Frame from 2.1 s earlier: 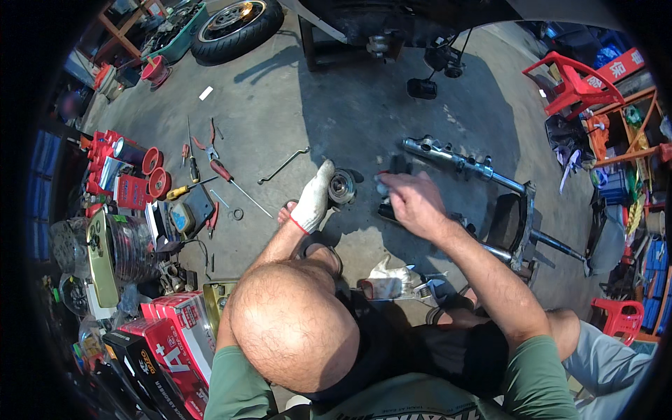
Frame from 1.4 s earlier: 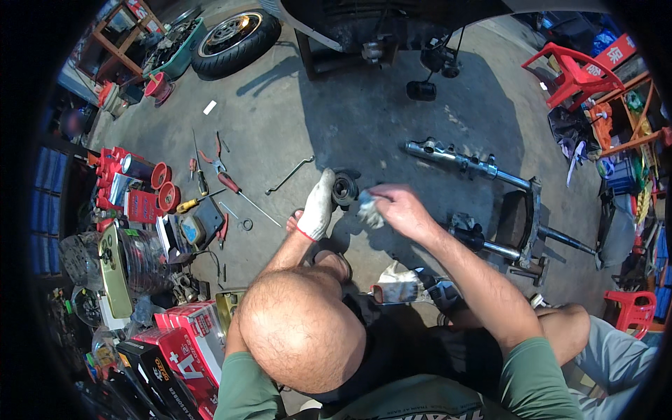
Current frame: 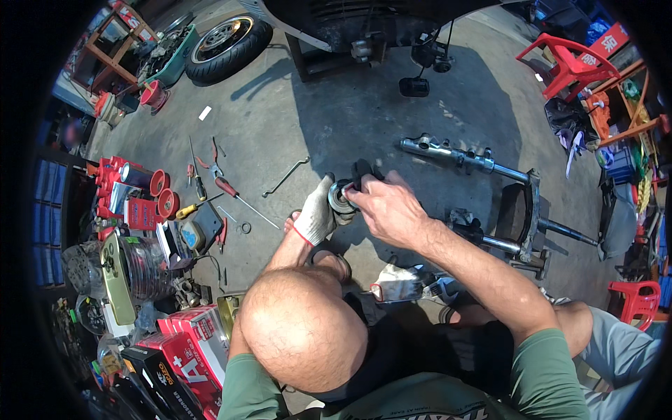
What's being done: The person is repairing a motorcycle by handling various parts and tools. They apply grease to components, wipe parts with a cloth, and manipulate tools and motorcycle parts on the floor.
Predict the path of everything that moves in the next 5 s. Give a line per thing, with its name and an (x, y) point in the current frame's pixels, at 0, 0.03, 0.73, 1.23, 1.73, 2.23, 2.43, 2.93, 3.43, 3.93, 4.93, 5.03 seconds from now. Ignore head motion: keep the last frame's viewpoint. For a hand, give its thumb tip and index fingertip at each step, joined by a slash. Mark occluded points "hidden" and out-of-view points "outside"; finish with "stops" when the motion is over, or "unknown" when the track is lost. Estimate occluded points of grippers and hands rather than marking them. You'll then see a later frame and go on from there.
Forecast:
dirty work glove rag: (361, 176) (357, 177) (357, 186) (354, 183) (350, 181) (359, 213) (383, 208) (362, 191) (363, 213) (370, 188) (383, 212) (393, 214)
left hand: (324, 175)/(349, 184) (325, 175)/(349, 184) (326, 179)/(347, 192) (329, 179)/(352, 192) (336, 178)/(355, 186) (347, 184)/(356, 200) (329, 171)/(359, 186) (329, 175)/(352, 194) (346, 180)/(356, 178) (317, 177)/(344, 187) (327, 179)/(346, 200) (336, 179)/(347, 192)
right hand: (371, 208)/(356, 198) (368, 208)/(352, 198) (368, 206)/(357, 192) (371, 210)/(353, 199) (369, 208)/(348, 197) (371, 217)/(360, 208) (392, 206)/(382, 195) (376, 213)/(361, 199) (368, 204)/(360, 195) (384, 209)/(368, 187) (394, 215)/(383, 202) (406, 215)/(397, 202)

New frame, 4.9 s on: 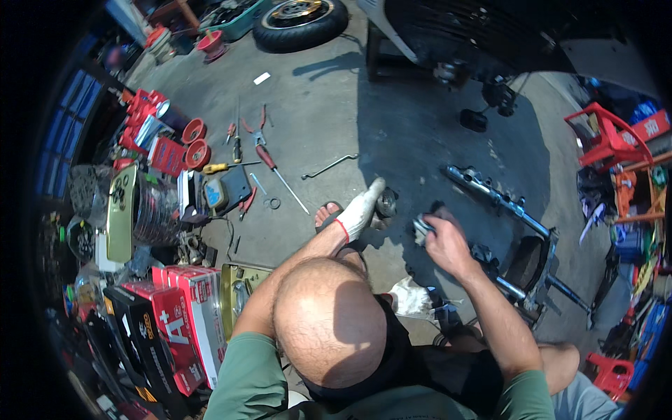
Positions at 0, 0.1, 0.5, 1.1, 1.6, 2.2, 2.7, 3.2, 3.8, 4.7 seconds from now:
round silver bearing race: (386, 202) (386, 204) (347, 181) (304, 156) stops
dirty work glove rag: (423, 228) (431, 232) (450, 244) (441, 242) (435, 234) (434, 175) (573, 160) (581, 190) (599, 203) (602, 279)
dark metal ring nut: (275, 204) (275, 204) (275, 204) hidden hidden (320, 155) (593, 196) (604, 218) (595, 254) (592, 310)
left hand: (379, 181)/(390, 206) (389, 184)/(393, 200) (337, 157)/(330, 140) (282, 198)/(275, 185) (281, 210)/(270, 203) (294, 148)/(330, 143) (560, 161)/(528, 131) (584, 178)/(570, 177) (580, 222)/(561, 208) (592, 270)/(569, 256)
right hand: (433, 234)/(425, 219) (442, 237)/(437, 223) (457, 248)/(456, 236) (452, 242)/(449, 233) (442, 239)/(446, 224) (446, 188)/(451, 165) (578, 180)/(584, 142) (588, 212)/(580, 169) (599, 214)/(604, 193) (588, 297)/(605, 276)

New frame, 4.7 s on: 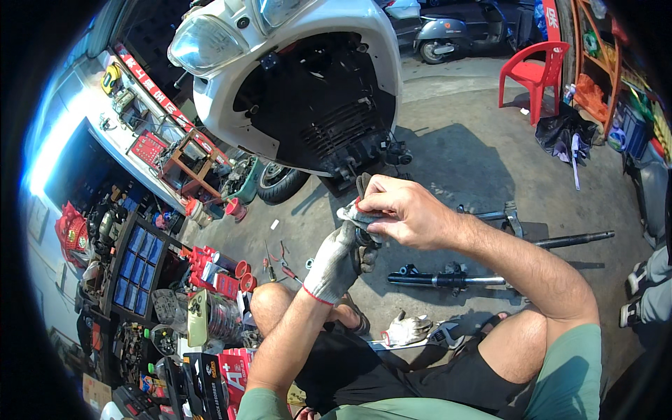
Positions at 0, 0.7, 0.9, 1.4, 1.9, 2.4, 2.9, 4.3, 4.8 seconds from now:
dirty work glove rag: (360, 213) (363, 204) (362, 199) (371, 197) (384, 197) (366, 213) (389, 228) (368, 214) (367, 221)
dark metal ring nut: (362, 233) (372, 227) (363, 220) (360, 210) (359, 213) (355, 224) (370, 227) (359, 230) (361, 231)
left hand: (351, 216)/(371, 221) (359, 215)/(370, 214) (357, 215)/(364, 214) (360, 220)/(353, 208) (358, 229)/(346, 209) (361, 237)/(348, 217) (375, 237)/(360, 211) (369, 240)/(355, 220) (372, 237)/(360, 220)
right hand: (374, 229)/(358, 210) (375, 219)/(373, 206) (370, 215)/(375, 203) (380, 200)/(376, 194) (395, 202)/(391, 189) (373, 219)/(366, 211) (378, 220)/(379, 223) (385, 234)/(369, 219) (384, 241)/(368, 234)

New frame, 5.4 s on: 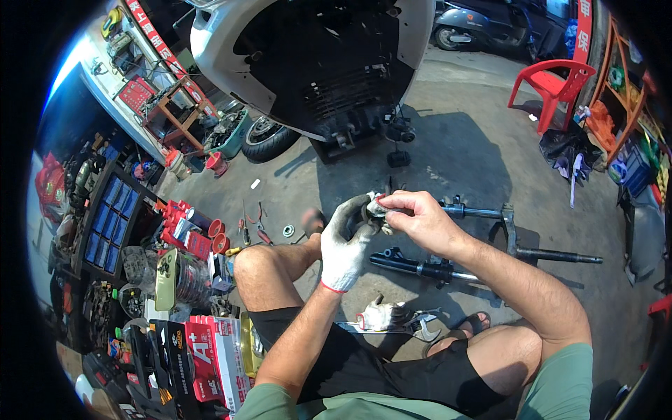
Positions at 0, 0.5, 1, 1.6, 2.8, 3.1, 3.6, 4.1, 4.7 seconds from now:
dirty work glove rag: (378, 207) (382, 206) (392, 192) (388, 197) (441, 219) (423, 209) (450, 199) (447, 204) (424, 209)
dark metal ring nut: (370, 213) (370, 217) (370, 221) hidden (418, 202) (416, 203) (414, 204) stops
left hand: (375, 223)/(366, 199) (369, 223)/(378, 211) (350, 211)/(378, 213) (377, 206)/(383, 208) (413, 214)/(424, 202) (399, 187)/(406, 192) (413, 185)/(433, 187) (405, 202)/(419, 197) (413, 215)/(416, 202)
right hand: (389, 217)/(376, 211) (403, 227)/(389, 224) (413, 218)/(393, 208) (402, 218)/(388, 212) (456, 227)/(444, 214) (430, 230)/(426, 219) (459, 200)/(448, 183) (455, 219)/(449, 208) (425, 226)/(420, 217)

